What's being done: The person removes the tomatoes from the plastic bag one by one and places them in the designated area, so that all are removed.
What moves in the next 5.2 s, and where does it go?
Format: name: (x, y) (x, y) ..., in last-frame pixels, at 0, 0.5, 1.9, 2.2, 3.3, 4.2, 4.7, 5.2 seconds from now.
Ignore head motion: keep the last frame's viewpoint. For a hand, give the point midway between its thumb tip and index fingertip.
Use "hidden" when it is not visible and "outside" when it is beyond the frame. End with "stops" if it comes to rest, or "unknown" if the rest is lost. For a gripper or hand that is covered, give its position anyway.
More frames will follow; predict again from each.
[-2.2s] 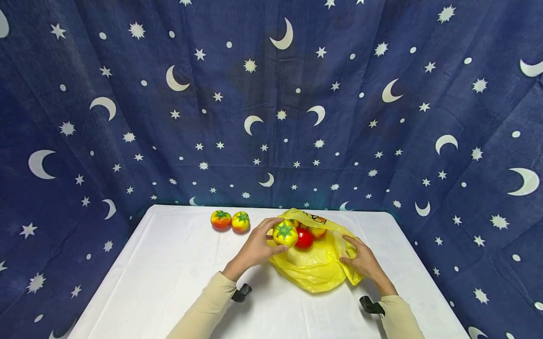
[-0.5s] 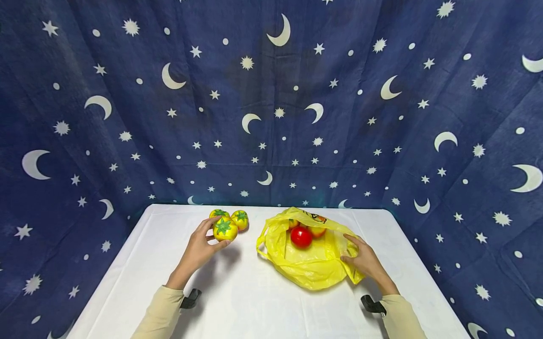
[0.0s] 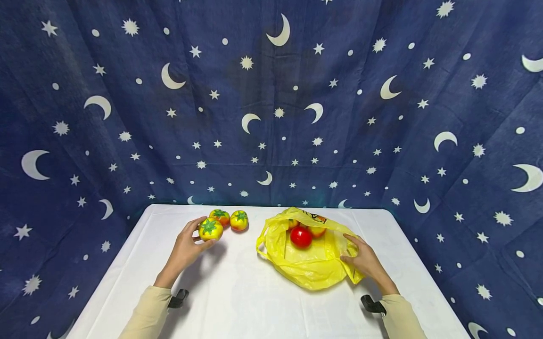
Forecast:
yellow-red tomato: (210, 230) (200, 230) (197, 224) stops
left hand: (211, 230) (199, 230) (195, 223) (195, 222) (191, 219) (199, 228) (220, 236) (241, 238)

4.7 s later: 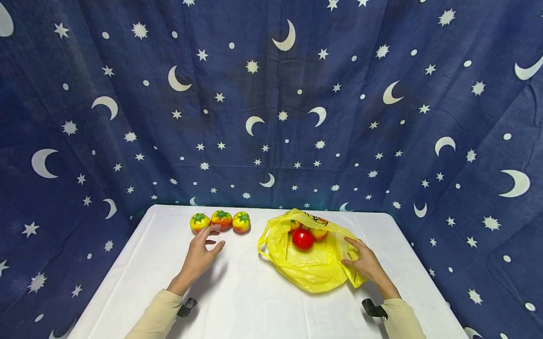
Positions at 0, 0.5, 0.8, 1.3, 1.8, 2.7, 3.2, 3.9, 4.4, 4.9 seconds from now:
left hand: (223, 236) (244, 239) (253, 238) (272, 240) (293, 240) (302, 233) (305, 236) (305, 237) (306, 240) (308, 243)

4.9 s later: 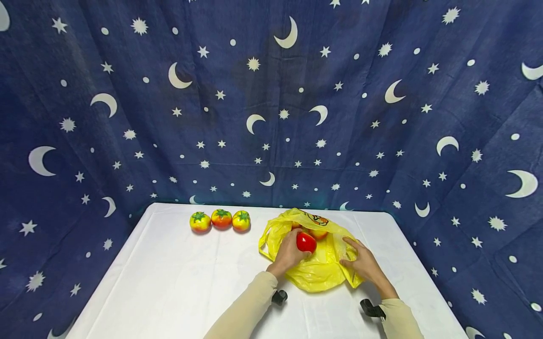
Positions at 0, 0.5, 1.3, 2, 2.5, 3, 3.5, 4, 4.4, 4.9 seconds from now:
yellow-red tomato: (306, 242) (306, 243) (302, 239) (293, 236) (286, 235) (274, 232) (263, 233) (253, 234) (244, 235) (232, 237)
left hand: (308, 243) (310, 244) (307, 240) (298, 234) (291, 233) (277, 233) (265, 234) (253, 234) (245, 236) (232, 237)

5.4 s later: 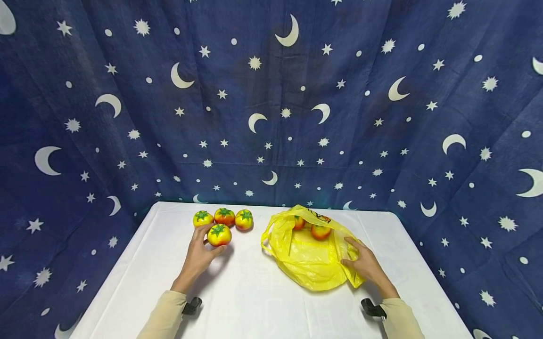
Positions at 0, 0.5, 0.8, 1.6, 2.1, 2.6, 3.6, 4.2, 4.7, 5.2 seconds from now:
yellow-red tomato: (219, 236) (206, 237) (200, 238) (191, 238) stops
left hand: (220, 236) (207, 238) (200, 239) (189, 240) (189, 240) (188, 234) (221, 232) (254, 235) (280, 232) (294, 230)

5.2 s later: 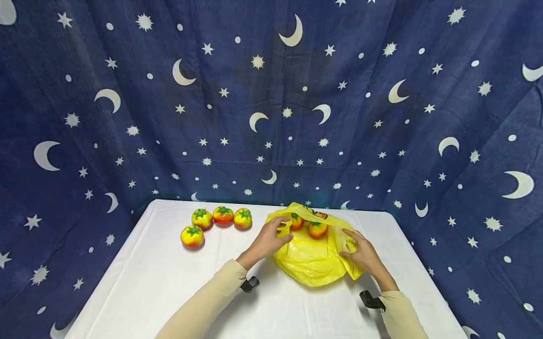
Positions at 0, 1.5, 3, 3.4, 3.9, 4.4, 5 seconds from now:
left hand: (293, 228) (305, 220) (304, 225) (303, 226) (300, 228) (303, 231) (304, 231)

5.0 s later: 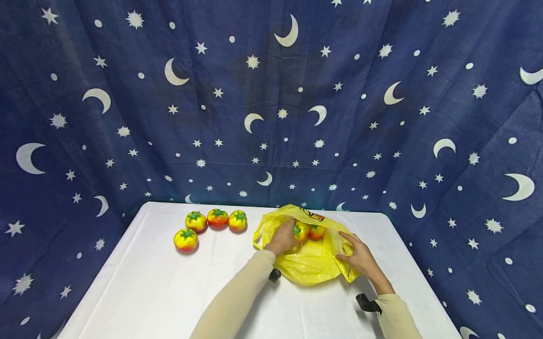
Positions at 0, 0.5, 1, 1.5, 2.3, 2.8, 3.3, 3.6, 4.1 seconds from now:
yellow-red tomato: (300, 232) (301, 232) (300, 231) (297, 230) (284, 230) (267, 231) (250, 234) (240, 235) (226, 235)
left hand: (300, 234) (302, 234) (301, 233) (300, 231) (287, 232) (270, 232) (253, 235) (241, 236) (227, 236)

